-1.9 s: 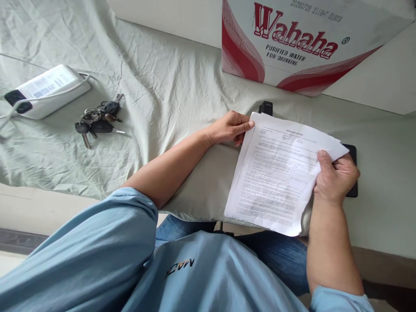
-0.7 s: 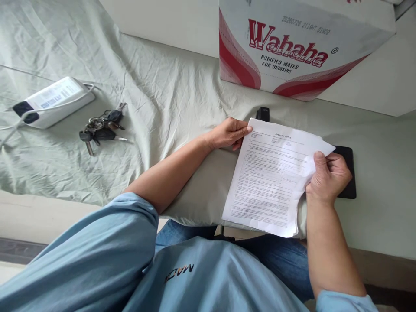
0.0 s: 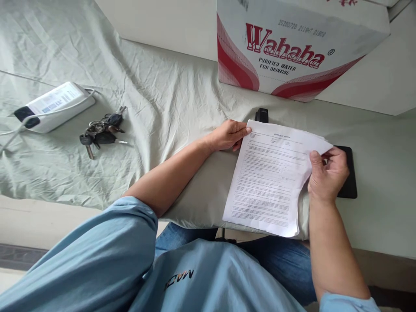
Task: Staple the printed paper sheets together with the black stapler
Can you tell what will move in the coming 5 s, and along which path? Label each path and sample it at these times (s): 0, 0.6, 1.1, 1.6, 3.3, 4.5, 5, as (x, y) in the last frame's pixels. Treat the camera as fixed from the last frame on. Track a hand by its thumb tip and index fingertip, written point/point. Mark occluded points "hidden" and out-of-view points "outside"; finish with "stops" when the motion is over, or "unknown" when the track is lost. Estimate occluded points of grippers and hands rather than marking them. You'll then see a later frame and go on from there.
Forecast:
stack of printed paper sheets: (271, 178) (282, 144) (300, 159) (280, 177) hidden (283, 202) (275, 197)
left hand: (261, 129)/(240, 141) (251, 109)/(239, 124) (246, 139)/(238, 135) (229, 164)/(231, 158) (243, 144)/(245, 141) (246, 139)/(264, 138) (255, 143)/(265, 132)
right hand: (308, 151)/(317, 148) (309, 177)/(315, 173) (354, 180)/(369, 164) (308, 187)/(311, 178) unknown

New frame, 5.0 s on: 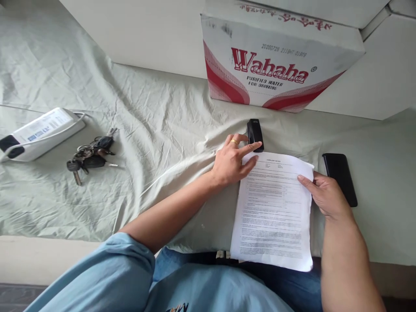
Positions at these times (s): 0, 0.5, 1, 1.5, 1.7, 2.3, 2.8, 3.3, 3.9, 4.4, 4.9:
stack of printed paper sheets: (274, 210) (278, 206) (272, 192) (279, 179) (276, 180) (279, 174) (276, 177) (278, 176) (275, 181) stops
black stapler: (255, 135) (253, 116) (255, 113) stops
left hand: (250, 155)/(259, 143) (252, 133)/(259, 123) (238, 111)/(239, 124) (251, 135)/(245, 132) (247, 141)/(245, 130) (256, 130)/(240, 142) (259, 128)/(242, 139) (258, 125)/(241, 139) (245, 137)/(246, 127) (245, 138)/(246, 125) (259, 132)/(248, 126)
right hand: (294, 174)/(291, 177) (291, 168)/(288, 171) (292, 151)/(292, 158) (301, 150)/(303, 152) (298, 150)/(302, 151) (302, 149)/(306, 150) (303, 147)/(310, 150) (313, 145)/(319, 153) (299, 146)/(309, 151) (298, 148)/(305, 155) (301, 146)/(308, 152)

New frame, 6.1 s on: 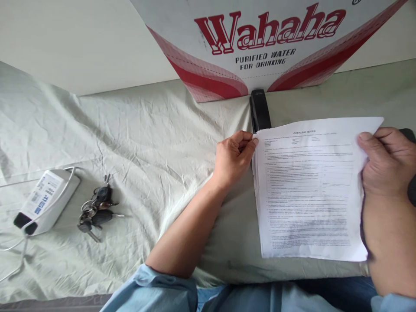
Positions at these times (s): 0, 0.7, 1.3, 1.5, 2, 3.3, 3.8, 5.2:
stack of printed paper sheets: (311, 189) (309, 188) (307, 191) (306, 194) (308, 191) (305, 178) (307, 165) (318, 133)
left hand: (270, 137)/(253, 147) (265, 136)/(256, 145) (271, 130)/(256, 145) (266, 131)/(256, 145) (256, 130)/(254, 144) (251, 123)/(243, 146) (251, 122)/(252, 138) (298, 181)/(283, 162)
right hand: (354, 129)/(359, 137) (347, 131)/(354, 138) (343, 132)/(352, 138) (346, 132)/(353, 139) (346, 131)/(356, 138) (356, 146)/(362, 124) (341, 136)/(343, 135) (355, 137)/(354, 134)

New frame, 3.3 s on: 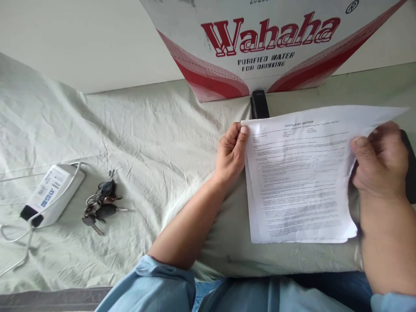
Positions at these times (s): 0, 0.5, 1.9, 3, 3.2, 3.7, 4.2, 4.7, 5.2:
stack of printed paper sheets: (302, 175) (303, 163) (314, 132) (300, 189) (296, 193) (300, 195) (300, 199) (300, 199) (304, 198)
left hand: (251, 121)/(243, 144) (250, 120)/(251, 136) (295, 177)/(281, 159) (287, 145)/(266, 161) (278, 133)/(255, 154) (278, 132)/(252, 154) (276, 129)/(250, 152) (251, 139)/(252, 138) (249, 140)/(246, 132)
right hand: (351, 145)/(357, 124) (337, 135)/(340, 135) (350, 137)/(350, 134) (346, 139)/(345, 142) (332, 141)/(337, 144) (341, 139)/(342, 143) (334, 144)/(345, 146) (327, 138)/(340, 132) (324, 138)/(339, 128)

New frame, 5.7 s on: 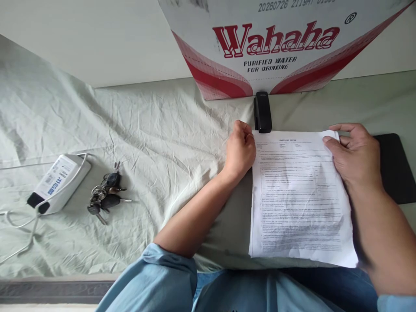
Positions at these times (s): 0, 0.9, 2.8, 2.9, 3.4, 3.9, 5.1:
stack of printed paper sheets: (299, 196) (292, 198) (296, 185) (292, 178) (297, 180) (297, 181) (291, 176)
left hand: (245, 140)/(246, 135) (249, 137)/(265, 120) (270, 152)/(258, 145) (264, 142)/(255, 141) (259, 129)/(239, 148) (265, 146)/(239, 150) (254, 139)/(261, 137)
right hand: (318, 141)/(325, 130) (310, 147)/(318, 141) (338, 141)/(340, 132) (329, 144)/(338, 128) (342, 137)/(342, 131) (335, 138)/(336, 136) (327, 133)/(335, 133)

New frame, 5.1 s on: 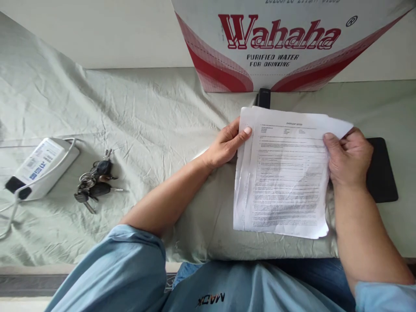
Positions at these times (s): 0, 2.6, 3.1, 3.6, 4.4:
stack of printed paper sheets: (285, 172) hidden (309, 168) (322, 134) (295, 181)
right hand: (321, 133)/(328, 133) (361, 174)/(414, 147) unknown

